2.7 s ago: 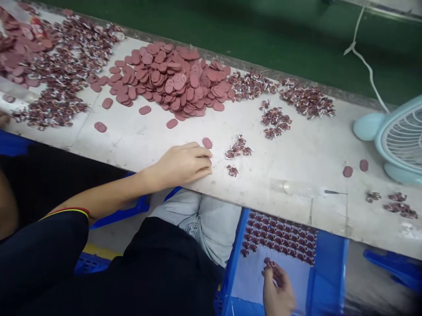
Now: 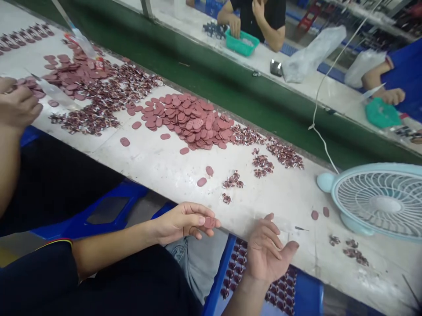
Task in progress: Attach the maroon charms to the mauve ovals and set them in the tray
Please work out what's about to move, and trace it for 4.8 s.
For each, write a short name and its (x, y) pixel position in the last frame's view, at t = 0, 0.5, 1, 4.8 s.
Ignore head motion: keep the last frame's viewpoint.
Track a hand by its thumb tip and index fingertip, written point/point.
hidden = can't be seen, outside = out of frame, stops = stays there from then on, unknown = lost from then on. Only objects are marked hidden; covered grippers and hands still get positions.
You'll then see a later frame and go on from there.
clear glue bottle with needle tip: (281, 226) (274, 241) (266, 259) (273, 223)
mauve oval: (210, 223) (217, 229) (216, 240) (213, 226)
left hand: (208, 221)/(213, 218) (213, 231)/(221, 223) (210, 251)/(224, 232) (204, 225)/(210, 215)

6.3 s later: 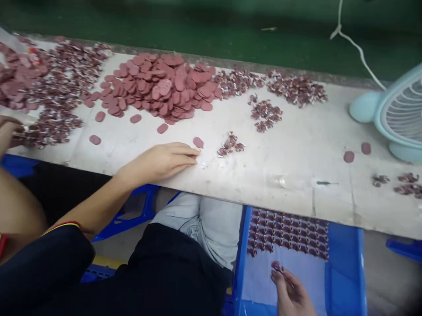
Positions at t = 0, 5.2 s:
left hand: (191, 165)/(199, 165) (198, 212)/(211, 197)

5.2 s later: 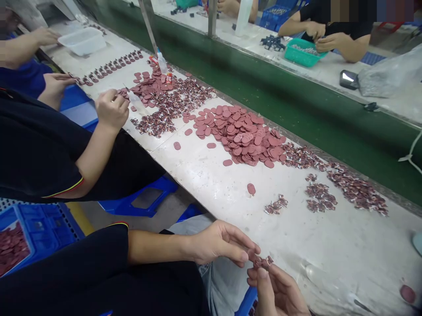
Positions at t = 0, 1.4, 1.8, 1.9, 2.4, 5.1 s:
mauve oval: (256, 260) hidden outside outside outside hidden
maroon charm: (265, 262) hidden outside outside outside hidden
mauve oval: (251, 189) (251, 189) (249, 187) (249, 187) (246, 186) (262, 271)
left hand: (253, 264)/(256, 251) (260, 245)/(261, 239) (255, 195)/(256, 196) (254, 194)/(256, 192) (252, 194)/(251, 191) (261, 269)/(271, 270)

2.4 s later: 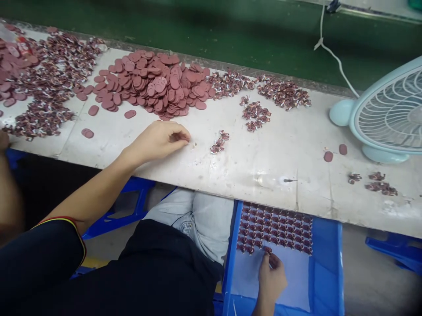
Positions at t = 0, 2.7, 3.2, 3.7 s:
clear glue bottle with needle tip: (266, 181) hidden hidden (274, 186)
mauve oval: (177, 137) (200, 201) (196, 199) (184, 182)
left hand: (188, 142)/(190, 141) (198, 200)/(217, 196) (192, 198)/(214, 193) (181, 184)/(196, 174)

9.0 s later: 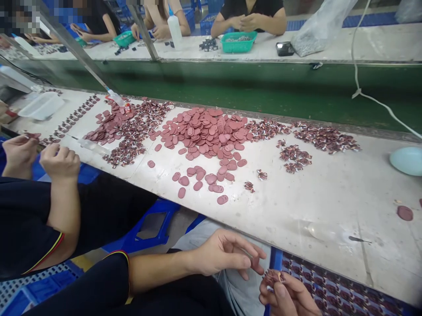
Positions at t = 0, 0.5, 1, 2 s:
mauve oval: hidden (260, 269) (260, 266) outside
maroon charm: hidden (265, 269) (264, 265) outside
left hand: (253, 269)/(258, 259) (256, 277)/(254, 268) (257, 272)/(254, 266) (226, 203)/(228, 203)

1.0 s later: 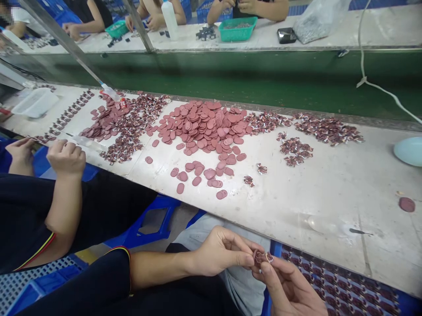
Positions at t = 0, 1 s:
mauve oval: (259, 259) outside
maroon charm: (264, 258) outside
left hand: (256, 265)/(253, 259) (225, 198)/(227, 197)
right hand: (259, 266)/(266, 259) outside

